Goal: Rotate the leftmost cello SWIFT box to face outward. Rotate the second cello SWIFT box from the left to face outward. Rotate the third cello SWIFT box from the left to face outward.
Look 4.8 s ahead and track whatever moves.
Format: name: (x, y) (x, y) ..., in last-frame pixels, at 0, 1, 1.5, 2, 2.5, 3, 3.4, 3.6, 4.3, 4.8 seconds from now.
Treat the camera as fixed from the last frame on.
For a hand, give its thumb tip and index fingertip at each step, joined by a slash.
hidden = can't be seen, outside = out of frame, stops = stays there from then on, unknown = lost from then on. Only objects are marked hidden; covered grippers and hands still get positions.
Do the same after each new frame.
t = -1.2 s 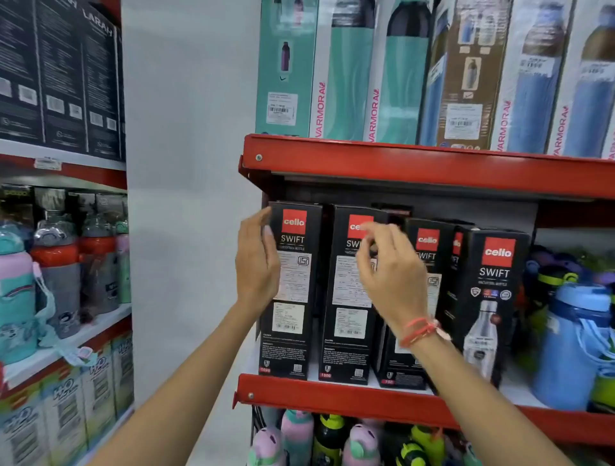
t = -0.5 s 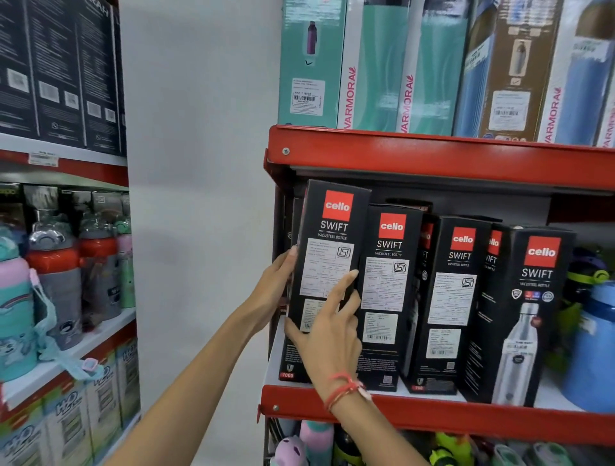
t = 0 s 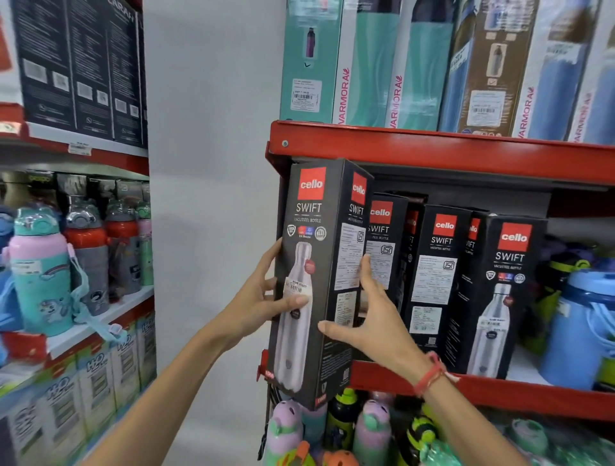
black cello SWIFT bottle box: (317, 283) (307, 270) stops
black cello SWIFT bottle box: (381, 269) (381, 269) (371, 274) (393, 274) (399, 283) (378, 270) (374, 274) stops
black cello SWIFT bottle box: (433, 286) (433, 286) (433, 286) (433, 286) (433, 286) (433, 286) (433, 286) (433, 286) (447, 271) (457, 297)
left hand: (308, 298)/(286, 240) (307, 286)/(281, 248) (297, 286)/(281, 258) (358, 291)/(336, 251) (395, 320)/(359, 251) (374, 288)/(346, 243) (369, 295)/(342, 255) (368, 297)/(342, 256) (393, 295)/(387, 283) (451, 331)/(438, 274)
right hand: (316, 325)/(369, 248) (308, 292)/(339, 243) (338, 299)/(372, 253) (363, 298)/(416, 235) (418, 318)/(433, 241) (388, 285)/(409, 230) (385, 294)/(403, 242) (389, 284)/(403, 249) (425, 288)/(490, 247) (496, 334)/(512, 261)

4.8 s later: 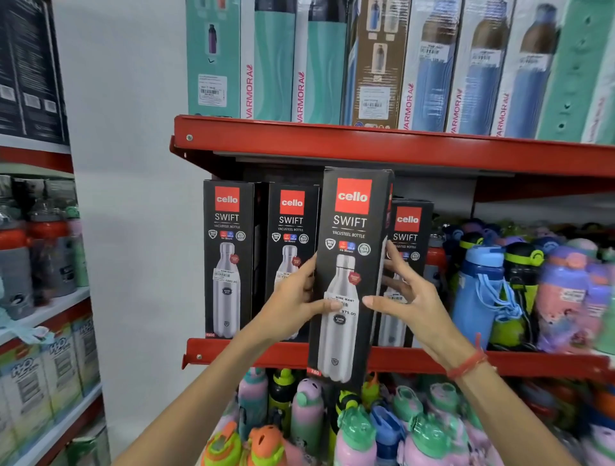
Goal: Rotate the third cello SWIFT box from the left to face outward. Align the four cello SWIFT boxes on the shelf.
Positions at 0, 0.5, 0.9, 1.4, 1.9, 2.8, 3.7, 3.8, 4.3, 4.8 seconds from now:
black cello SWIFT bottle box: (348, 275) (344, 263) stops
left hand: (337, 304)/(333, 255) (342, 278)/(320, 243) (330, 279)/(314, 249) (313, 281)/(314, 243) (198, 281)/(195, 266) (187, 298)/(197, 284) (252, 290)/(262, 277) (254, 293)/(262, 279) (330, 303)/(324, 288) (320, 293)/(318, 293)
right hand: (364, 303)/(386, 239) (352, 267)/(371, 225) (359, 269)/(372, 236) (356, 272)/(358, 244) (245, 287)/(256, 271) (271, 293)/(276, 280) (303, 296)/(313, 280) (302, 299)/(313, 282) (351, 304)/(361, 298) (365, 299)/(360, 297)

